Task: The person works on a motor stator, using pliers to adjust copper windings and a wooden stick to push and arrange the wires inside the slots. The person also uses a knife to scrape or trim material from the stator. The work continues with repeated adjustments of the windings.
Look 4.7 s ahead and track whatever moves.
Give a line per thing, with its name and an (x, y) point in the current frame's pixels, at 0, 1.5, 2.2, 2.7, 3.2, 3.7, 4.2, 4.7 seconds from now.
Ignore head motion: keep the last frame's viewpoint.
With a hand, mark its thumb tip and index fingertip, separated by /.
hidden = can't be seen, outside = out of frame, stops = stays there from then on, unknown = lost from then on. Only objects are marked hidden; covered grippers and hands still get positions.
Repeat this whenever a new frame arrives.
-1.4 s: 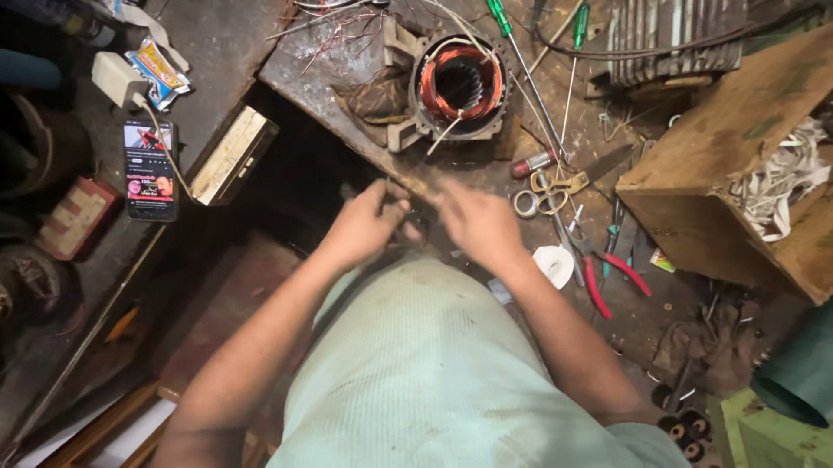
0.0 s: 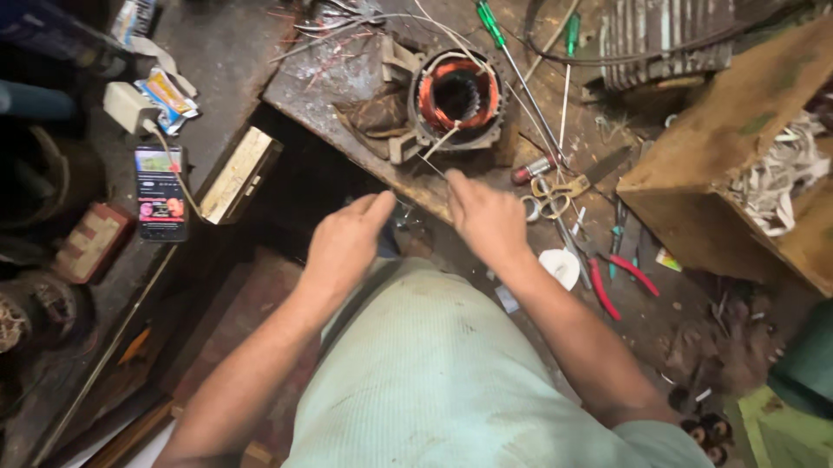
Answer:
dark flat knife blade: (433, 168) (474, 151) (410, 199) (411, 199) (412, 198) (409, 199) (407, 201) (472, 139)
left hand: (374, 220)/(386, 204) (401, 208)/(401, 197) (382, 219)/(381, 214) (388, 218)/(393, 204) (378, 223)/(385, 208) (406, 219)/(410, 212) (381, 224)/(387, 204) (405, 205)/(400, 192)
right hand: (439, 209)/(437, 192) (469, 193)/(470, 174) (434, 211)/(429, 193) (443, 200)/(449, 190) (429, 208)/(438, 201) (442, 192)/(450, 182) (431, 210)/(432, 197) (468, 178)/(471, 161)

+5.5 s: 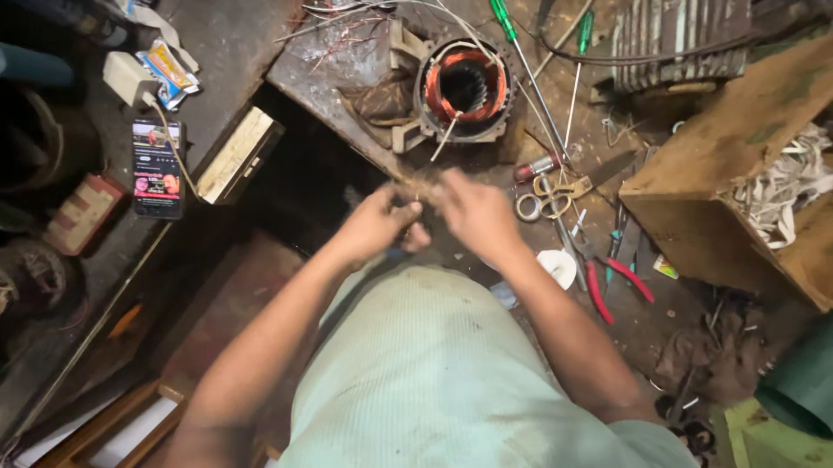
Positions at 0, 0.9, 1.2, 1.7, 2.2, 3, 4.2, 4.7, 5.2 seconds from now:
motor stator with copper windings: (463, 87) (463, 87) (467, 97) (474, 119) (476, 121) (487, 116) (502, 118) stops
dark flat knife blade: hidden (547, 196) (574, 175) (602, 152) stops
left hand: (405, 198)/(399, 194) (361, 124)/(347, 99) (412, 96)/(424, 21) (432, 145)/(420, 96) (423, 210)/(403, 175) (478, 166)/(496, 150) (491, 164)/(513, 159) (496, 162)/(514, 156) (499, 160)/(515, 154)
right hand: (436, 193)/(440, 182) (531, 208)/(533, 200) (542, 193)/(565, 176) (509, 167)/(522, 141) (568, 130)/(573, 116) (525, 184)/(523, 176) (469, 184)/(474, 181) (499, 175)/(509, 171) (497, 187)/(512, 174)

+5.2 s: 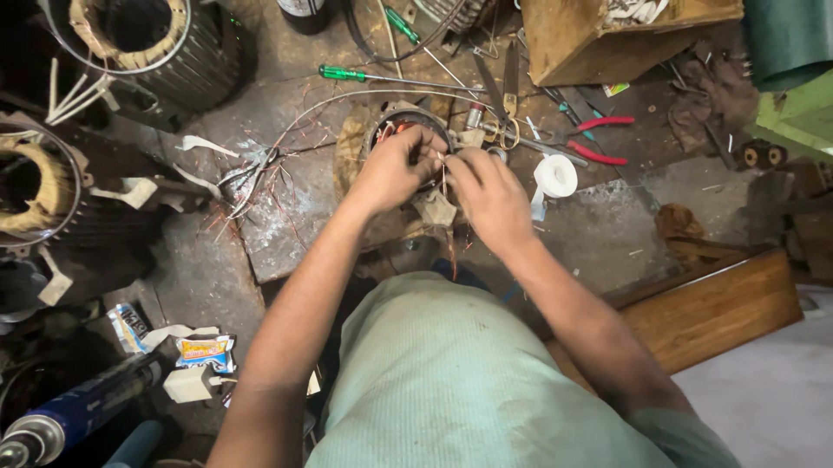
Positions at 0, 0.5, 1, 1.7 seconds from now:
right hand: (456, 186)/(456, 170) (464, 174)/(467, 163) (469, 180)/(471, 172) (484, 190)/(467, 176)

